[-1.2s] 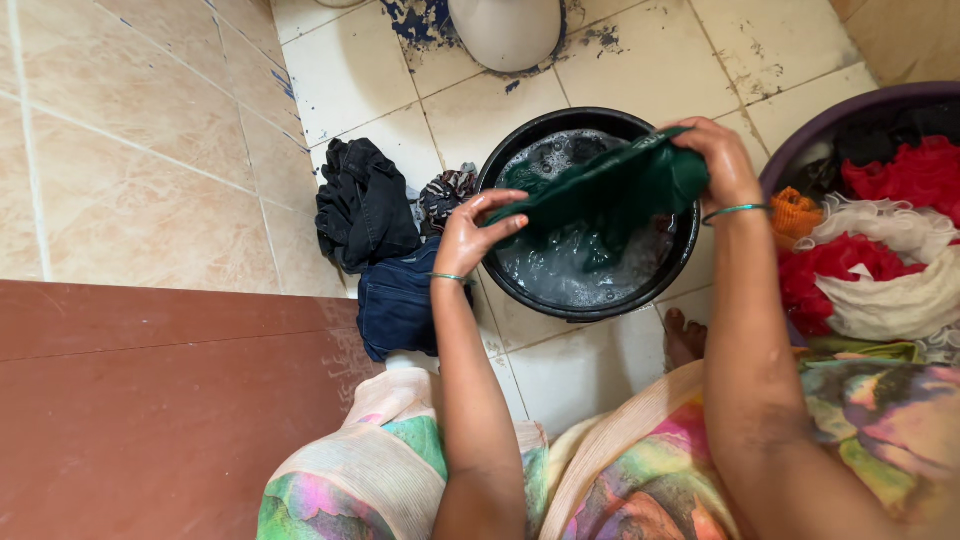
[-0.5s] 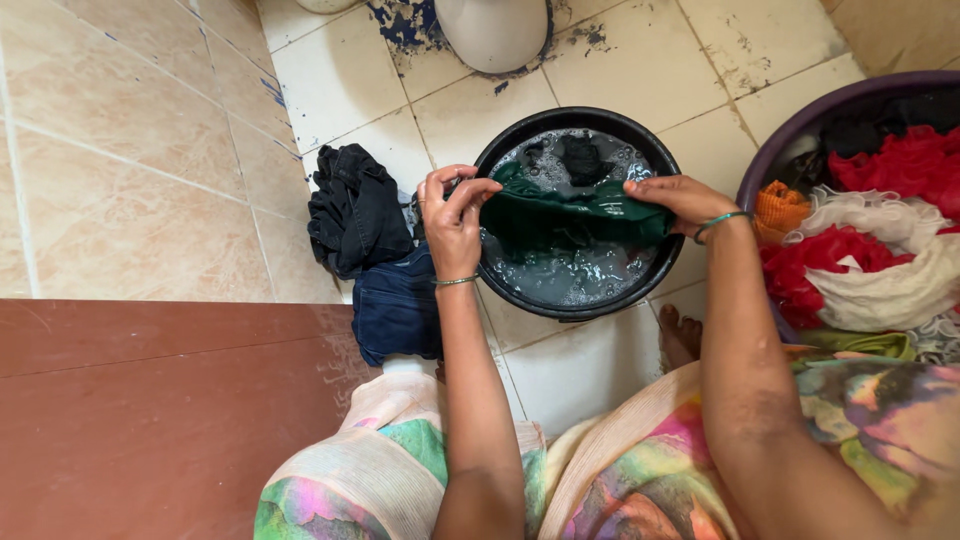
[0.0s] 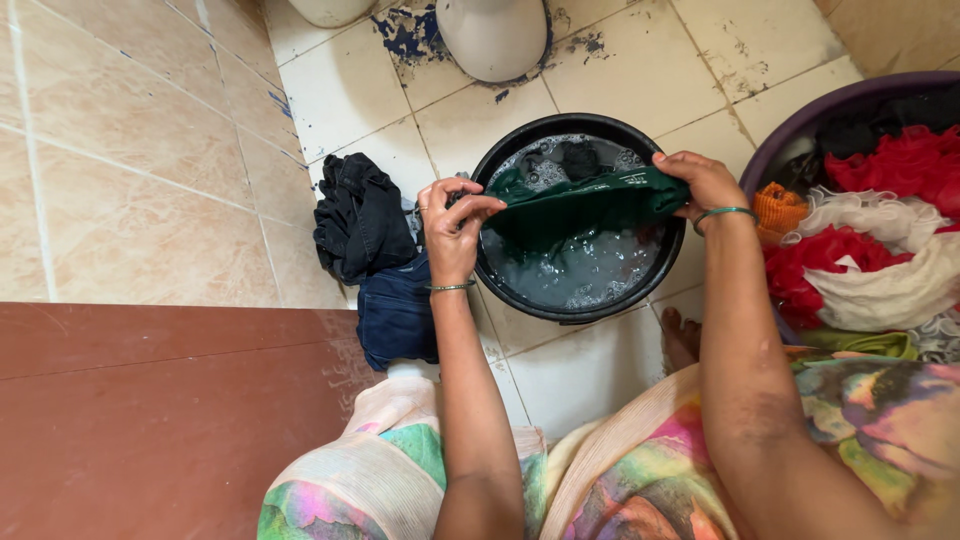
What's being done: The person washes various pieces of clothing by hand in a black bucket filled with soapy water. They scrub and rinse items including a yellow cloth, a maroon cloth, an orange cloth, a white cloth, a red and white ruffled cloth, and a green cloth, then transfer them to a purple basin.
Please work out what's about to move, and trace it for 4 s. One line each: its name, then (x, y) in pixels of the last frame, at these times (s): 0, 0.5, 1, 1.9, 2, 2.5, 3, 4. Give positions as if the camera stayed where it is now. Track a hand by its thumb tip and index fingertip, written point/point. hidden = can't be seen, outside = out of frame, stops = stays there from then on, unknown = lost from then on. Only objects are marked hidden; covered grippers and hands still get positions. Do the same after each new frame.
dark green cloth: (578, 207) (569, 215) (561, 218) (556, 220) (554, 218) (561, 200) (578, 209) (598, 197)
left hand: (493, 213)/(498, 203) (497, 209)/(499, 201) (490, 204)/(494, 192) (527, 255)/(511, 177) (539, 261)/(513, 185) (538, 273)/(537, 243) (470, 220)/(484, 197) (547, 240)/(534, 220)
right hand: (657, 156)/(661, 168) (637, 197)/(651, 195) (627, 217)/(597, 195) (607, 207)/(577, 196) (605, 219)/(577, 197) (604, 233)/(606, 238) (655, 183)/(644, 172) (679, 165)/(656, 145)

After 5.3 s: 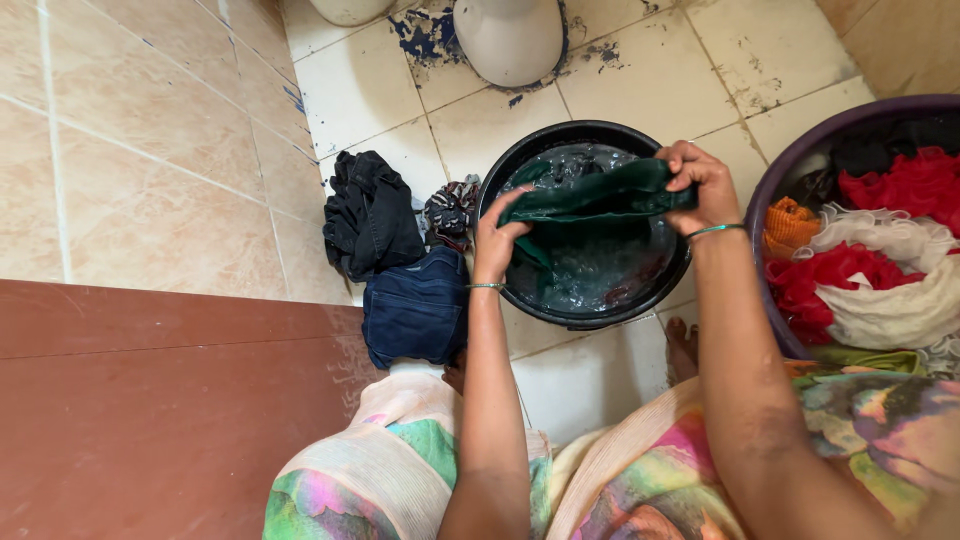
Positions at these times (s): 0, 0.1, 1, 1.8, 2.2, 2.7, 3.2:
dark green cloth: (588, 206) (586, 208) (576, 228) (596, 221) (609, 204) (606, 216) (579, 239)
left hand: (524, 229)/(528, 196) (516, 224)/(528, 197) (577, 236)/(561, 219) (611, 269)/(578, 197) (596, 257)/(587, 228) (574, 261)/(561, 221) (583, 269)/(585, 218)
right hand: (682, 183)/(679, 169) (676, 183)/(676, 169) (582, 239)/(573, 211) (609, 205)/(597, 187) (639, 176)/(620, 155) (655, 195)/(651, 168) (577, 280)/(561, 217)

